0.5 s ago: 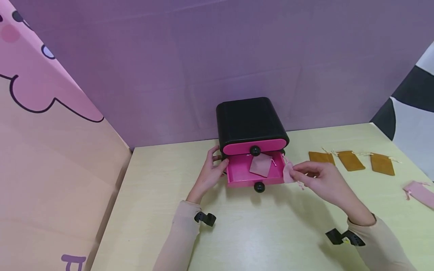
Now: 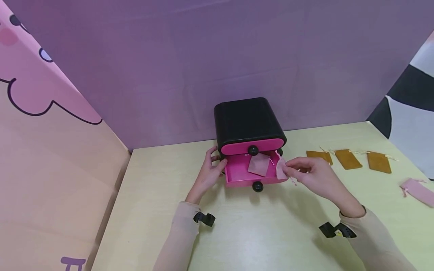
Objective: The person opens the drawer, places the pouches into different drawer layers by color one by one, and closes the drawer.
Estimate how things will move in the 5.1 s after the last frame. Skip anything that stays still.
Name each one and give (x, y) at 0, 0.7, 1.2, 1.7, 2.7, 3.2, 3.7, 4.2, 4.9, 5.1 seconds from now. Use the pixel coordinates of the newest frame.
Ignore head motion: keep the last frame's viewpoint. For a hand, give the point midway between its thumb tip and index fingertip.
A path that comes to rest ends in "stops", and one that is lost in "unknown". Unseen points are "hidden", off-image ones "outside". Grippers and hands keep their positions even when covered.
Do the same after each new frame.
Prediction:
pink drawstring pouch: (281, 169) (273, 167) (267, 166) (261, 167) stops
right hand: (289, 168) (281, 165) (275, 166) (270, 166) (270, 165) (276, 164) (287, 164) (299, 166) (315, 170) (319, 172)

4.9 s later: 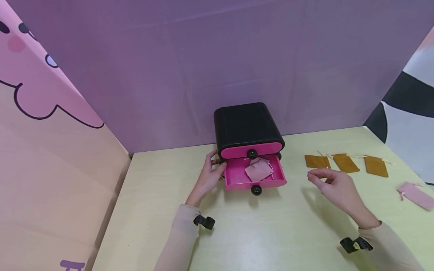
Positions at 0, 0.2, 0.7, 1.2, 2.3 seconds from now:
right hand: (313, 174) (317, 175) (327, 178) (337, 179) (357, 178)

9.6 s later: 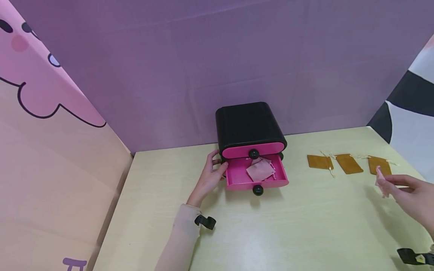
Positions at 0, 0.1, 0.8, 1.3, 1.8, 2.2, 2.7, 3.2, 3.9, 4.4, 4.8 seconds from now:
pink drawstring pouch: (382, 182) (379, 182) (363, 183) (353, 183) (337, 182) (329, 179) (320, 180) (307, 176) (294, 170) (284, 167) (272, 167)
right hand: (387, 176) (385, 177) (366, 179) (354, 179) (340, 180) (332, 179) (324, 179) (313, 174) (300, 169) (291, 167) (280, 168)

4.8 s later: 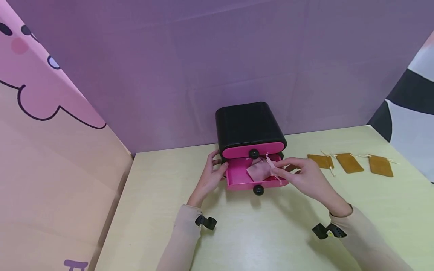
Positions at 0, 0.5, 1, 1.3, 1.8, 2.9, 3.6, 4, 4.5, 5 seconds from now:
pink drawstring pouch: (273, 167) (261, 168) (257, 167) (254, 169) (251, 172) (256, 169) stops
right hand: (280, 168) (269, 168) (264, 167) (262, 167) (261, 168) (270, 177) (264, 192) (265, 191) (266, 188) (265, 184)

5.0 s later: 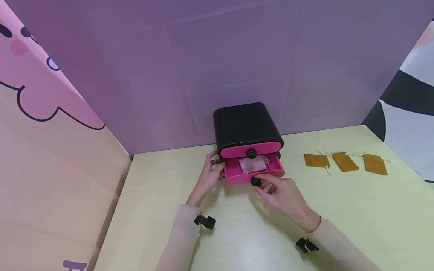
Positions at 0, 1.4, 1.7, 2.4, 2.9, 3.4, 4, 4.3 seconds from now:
pink drawer with black knob: (254, 172) (252, 169) (252, 169) (251, 167) (251, 166) (250, 164) stops
right hand: (262, 183) (261, 176) (261, 175) (260, 172) (259, 169) (258, 167) (258, 166) (260, 172)

